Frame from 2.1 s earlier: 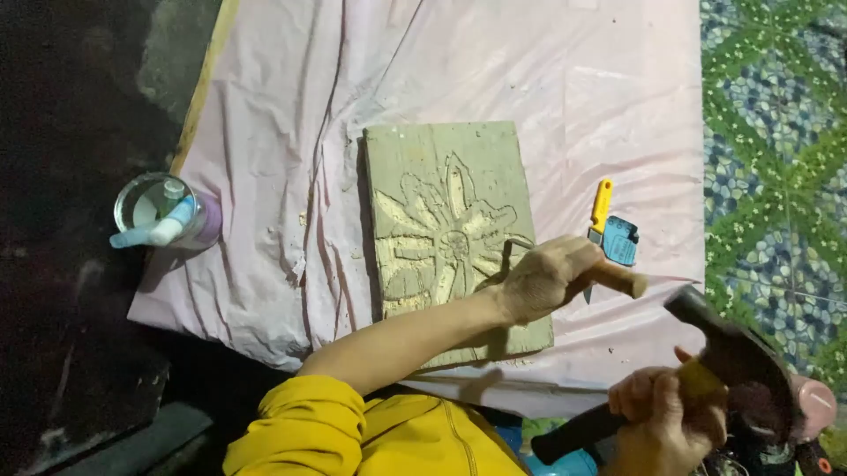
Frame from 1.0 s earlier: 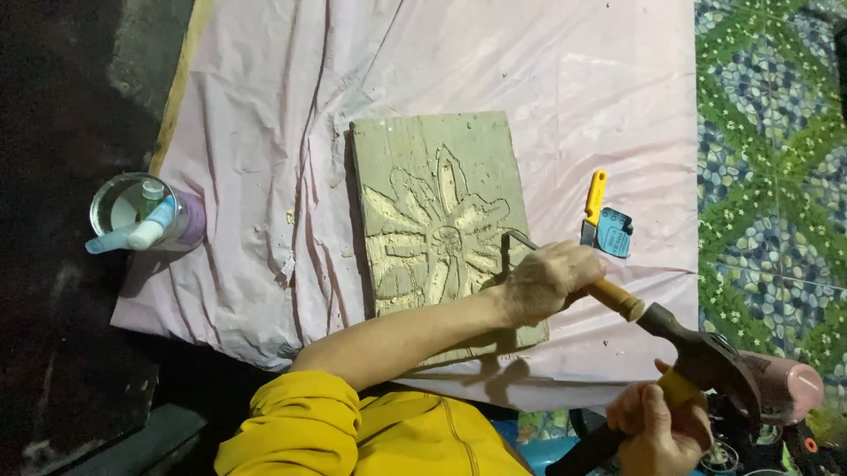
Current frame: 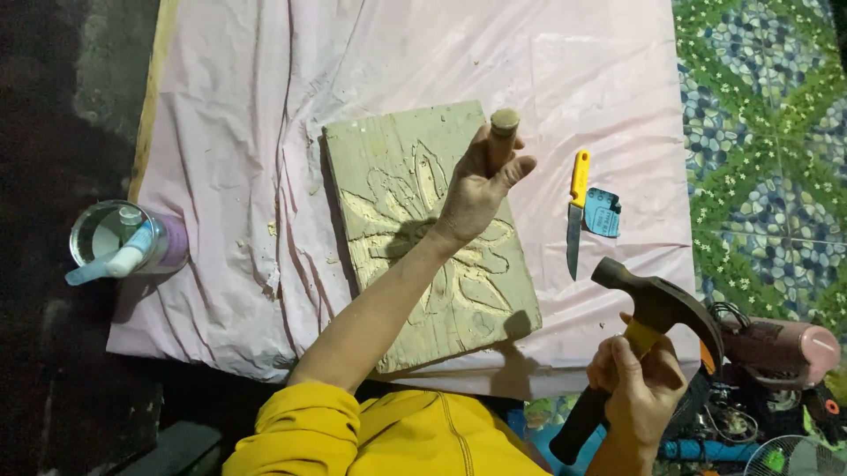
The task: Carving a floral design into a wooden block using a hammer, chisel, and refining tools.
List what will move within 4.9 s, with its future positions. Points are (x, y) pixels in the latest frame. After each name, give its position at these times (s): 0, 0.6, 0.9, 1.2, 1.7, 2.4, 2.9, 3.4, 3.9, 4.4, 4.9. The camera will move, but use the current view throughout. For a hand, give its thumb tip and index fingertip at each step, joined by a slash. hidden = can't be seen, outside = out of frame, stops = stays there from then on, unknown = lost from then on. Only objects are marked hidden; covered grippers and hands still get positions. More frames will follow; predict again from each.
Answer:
claw hammer with yellow and black handle: (638, 341) (631, 340) (627, 334) (624, 321) (588, 99) (641, 68) (605, 74) (603, 55) (577, 62) (625, 112) (592, 98)
chisel with wooden handle: (496, 169) (495, 170) (492, 172) (498, 173) (503, 157) (503, 154) (502, 151) stops
left hand: (527, 162)/(520, 140) (526, 158)/(518, 148) (524, 159)/(516, 149) (527, 166)/(524, 148) (536, 153)/(520, 150) (540, 145)/(527, 144) (526, 144)/(526, 139) (513, 136)/(515, 136) (509, 131)/(514, 126) (526, 134)/(517, 143) (527, 141)/(515, 148)
right hand: (625, 339)/(626, 313) (620, 337)/(621, 308) (613, 334)/(619, 306) (604, 318)/(607, 301) (578, 118)/(578, 107) (616, 80)/(614, 58) (590, 98)/(586, 71) (591, 75)/(582, 47) (567, 81)/(561, 51) (605, 118)/(603, 87) (577, 113)/(572, 82)

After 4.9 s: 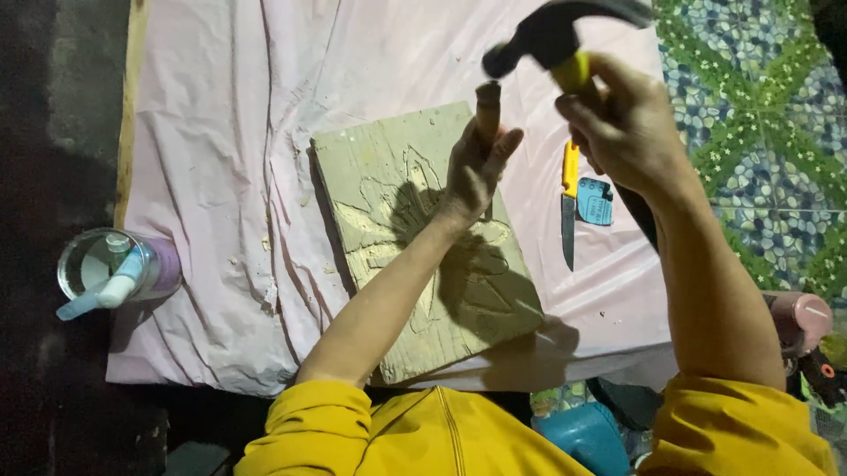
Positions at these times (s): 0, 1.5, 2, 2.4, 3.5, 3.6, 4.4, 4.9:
claw hammer with yellow and black handle: (580, 90) (546, 128) (557, 98) (544, 84) (530, 90) (537, 85) (531, 85) (528, 72)
chisel with wooden handle: (487, 145) (466, 151) (470, 151) (472, 151) (468, 154) (465, 154) (463, 152) (473, 150)
left hand: (517, 137)/(505, 144) (488, 119)/(476, 133) (488, 131)/(483, 133) (488, 133)/(484, 134) (479, 140)/(480, 136) (482, 133)/(481, 138) (470, 134)/(478, 134) (497, 130)/(487, 139)
right hand: (566, 106)/(559, 75) (536, 141)/(528, 112) (536, 109)/(535, 78) (529, 102)/(524, 66) (516, 107)/(514, 76) (521, 102)/(521, 73) (517, 98)/(517, 63) (514, 88)/(513, 56)

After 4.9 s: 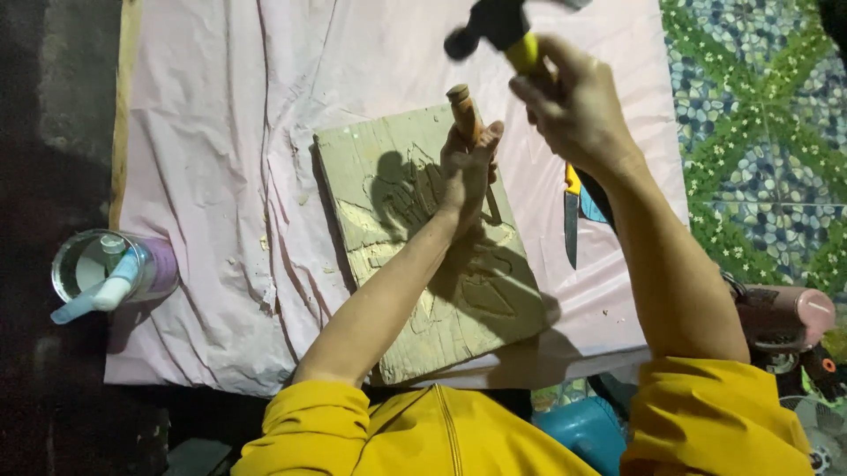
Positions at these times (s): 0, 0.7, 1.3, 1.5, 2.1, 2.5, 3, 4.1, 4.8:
claw hammer with yellow and black handle: (532, 69) (535, 71) (520, 106) (553, 97) (538, 92) (583, 149) (555, 174) (527, 182) (527, 182)
chisel with wooden handle: (475, 148) (475, 149) (476, 158) (472, 147) (475, 149) (460, 138) (459, 207) (341, 194) (308, 190)
left hand: (499, 128)/(489, 138) (494, 124)/(496, 132) (479, 146)/(478, 121) (479, 130)/(483, 123) (498, 131)/(494, 140) (508, 126)/(493, 129) (485, 218)/(482, 202) (367, 187)/(355, 172) (348, 177)/(302, 154)
right hand: (517, 85)/(516, 52) (517, 87)/(514, 54) (515, 127)/(510, 96) (535, 109)/(533, 78) (522, 99)/(523, 68) (569, 139)/(565, 115) (547, 174)/(555, 146) (556, 186)/(578, 174) (650, 180)/(662, 156)

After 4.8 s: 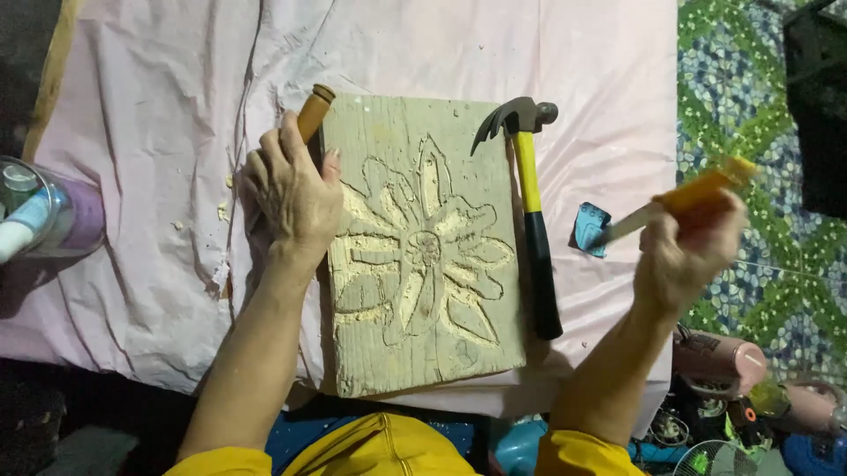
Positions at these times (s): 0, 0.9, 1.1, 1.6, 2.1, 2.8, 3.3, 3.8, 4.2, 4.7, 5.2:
knife with yellow handle: (668, 205) (525, 165) (491, 170) (494, 181) (495, 188) (498, 183) (535, 185) (539, 179) (562, 182) (538, 192) (548, 188)
left hand: (338, 152)/(290, 114) (453, 201)/(448, 172) stops
right hand: (664, 216)/(686, 193) (503, 229)/(494, 222) (473, 235)/(470, 227) (480, 237)/(477, 231) (482, 240)/(477, 235) (508, 229)/(504, 223) (513, 235)/(512, 236) (519, 227)/(514, 227) (536, 232)/(532, 232) (513, 234)/(512, 229) (527, 229)/(522, 235)

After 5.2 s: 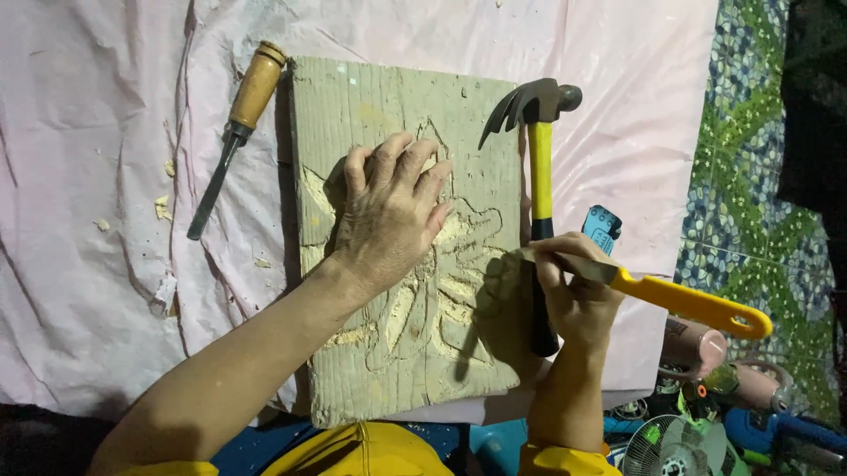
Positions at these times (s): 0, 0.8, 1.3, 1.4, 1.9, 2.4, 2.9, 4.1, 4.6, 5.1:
knife with yellow handle: (633, 284) (623, 276) (643, 276) (629, 274) (635, 271) (635, 269) (636, 282) (593, 306) stops
right hand: (536, 246)/(530, 251) (525, 252)/(523, 248) (532, 247)/(521, 247) (528, 250)/(520, 248) (534, 248)/(528, 241) (530, 248)/(529, 243) (528, 256)/(520, 251) (503, 281)/(493, 283) (491, 282)/(489, 285) (493, 282)/(490, 282)

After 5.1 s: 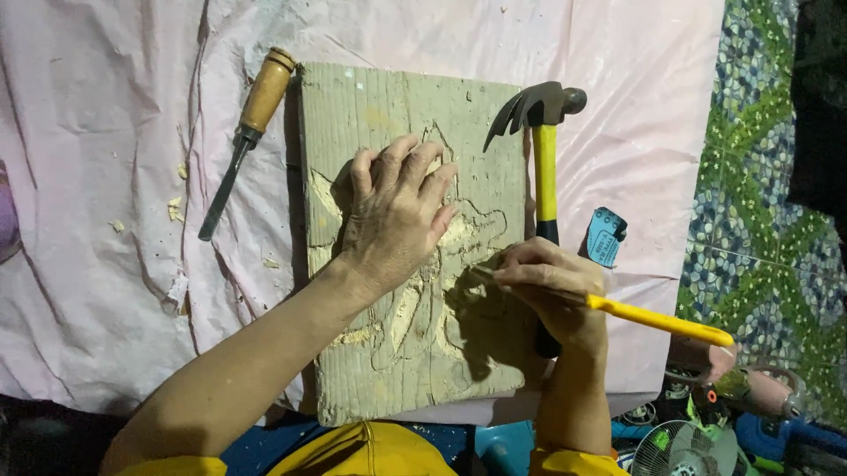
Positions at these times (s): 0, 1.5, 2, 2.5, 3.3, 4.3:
knife with yellow handle: (600, 303) (610, 293) (604, 298) (611, 291) (621, 281) (625, 272)
right hand: (496, 284)/(492, 284) (507, 268)/(501, 270) (500, 279)/(497, 280) (505, 266)/(500, 267) (516, 252)/(512, 250) (530, 249)/(522, 247)

